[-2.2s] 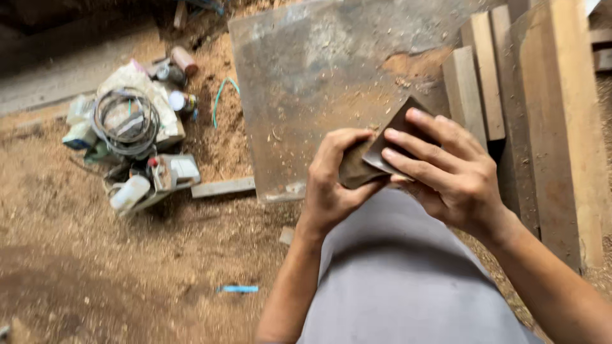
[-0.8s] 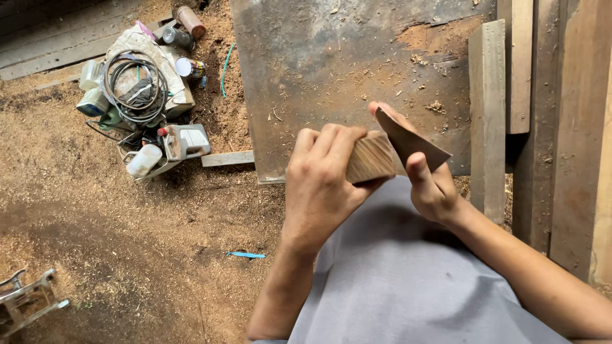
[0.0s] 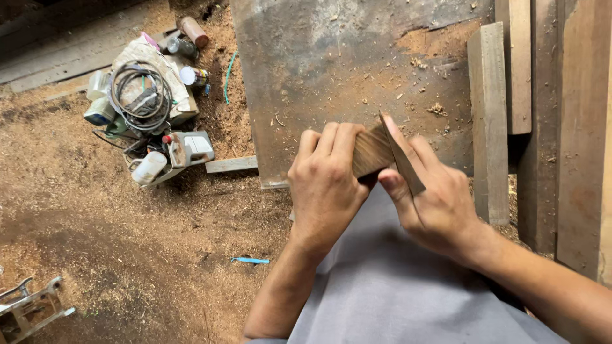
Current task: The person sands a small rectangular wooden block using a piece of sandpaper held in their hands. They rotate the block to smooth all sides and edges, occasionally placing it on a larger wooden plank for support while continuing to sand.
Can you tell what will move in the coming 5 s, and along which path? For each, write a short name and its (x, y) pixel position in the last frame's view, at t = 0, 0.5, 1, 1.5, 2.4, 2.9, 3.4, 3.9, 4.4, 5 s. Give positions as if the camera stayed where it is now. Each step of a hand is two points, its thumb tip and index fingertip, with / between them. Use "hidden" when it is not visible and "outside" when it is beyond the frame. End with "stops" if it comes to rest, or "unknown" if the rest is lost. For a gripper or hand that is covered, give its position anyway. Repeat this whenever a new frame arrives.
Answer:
rectangular wooden block: (370, 151) (362, 132) (355, 127) (353, 126) (342, 161) (362, 156) (365, 158) (370, 159) (365, 161) (367, 168)
dark brown sandpaper piece: (403, 158) (391, 138) (398, 132) (389, 134) (375, 160) (389, 160) (396, 165) (400, 165) (397, 178) (401, 190)
left hand: (369, 162)/(358, 129) (370, 158)/(351, 115) (371, 149)/(346, 107) (374, 149)/(344, 107) (361, 185)/(352, 134) (378, 179)/(365, 132) (382, 182)/(369, 132) (378, 180)/(371, 134) (371, 180)/(365, 135) (355, 182)/(365, 142)
right hand: (382, 174)/(390, 116) (376, 163)/(388, 103) (389, 150)/(384, 110) (384, 170)/(388, 136) (378, 178)/(383, 163) (396, 183)/(392, 165) (408, 177)/(404, 141) (401, 172)/(397, 146) (407, 185)/(402, 163) (412, 197)/(405, 176)

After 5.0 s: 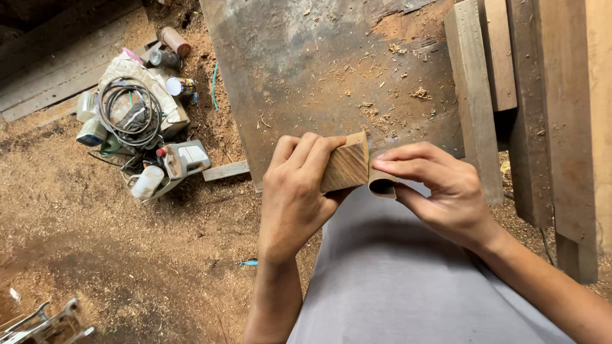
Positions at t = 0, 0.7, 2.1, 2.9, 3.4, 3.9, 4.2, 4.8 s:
rectangular wooden block: (344, 165) (343, 167) (352, 176) (349, 175) (347, 173) (346, 177) (344, 176) (302, 179)
dark brown sandpaper piece: (382, 183) (383, 175) (384, 164) (380, 162) (376, 161) (375, 159) (371, 148) (336, 169)
left hand: (335, 181)/(338, 140) (324, 187)/(337, 145) (340, 197)/(345, 151) (343, 197)/(347, 153) (332, 195)/(339, 150) (338, 195)/(341, 150) (342, 190)/(340, 147) (326, 191)/(300, 152)
right hand: (395, 189)/(384, 169) (397, 184)/(384, 162) (389, 180)/(372, 136) (383, 182)/(365, 128) (389, 183)/(365, 127) (381, 181)/(363, 128) (373, 180)/(354, 119) (351, 199)/(329, 135)

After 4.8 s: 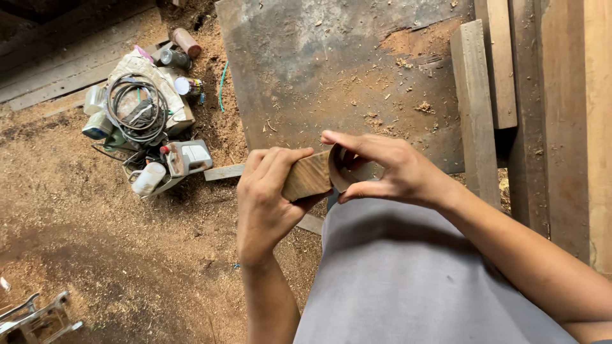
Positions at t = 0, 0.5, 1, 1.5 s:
rectangular wooden block: (308, 176) (285, 183) (256, 190) (248, 179)
dark brown sandpaper piece: (340, 169) (321, 167) (285, 194) (285, 172)
left hand: (331, 189)/(308, 150) (304, 199)/(286, 161) (270, 196)/(251, 161) (267, 192)/(246, 158)
right hand: (353, 199)/(336, 136) (320, 192)/(300, 130) (289, 223)/(271, 159) (294, 196)/(272, 140)

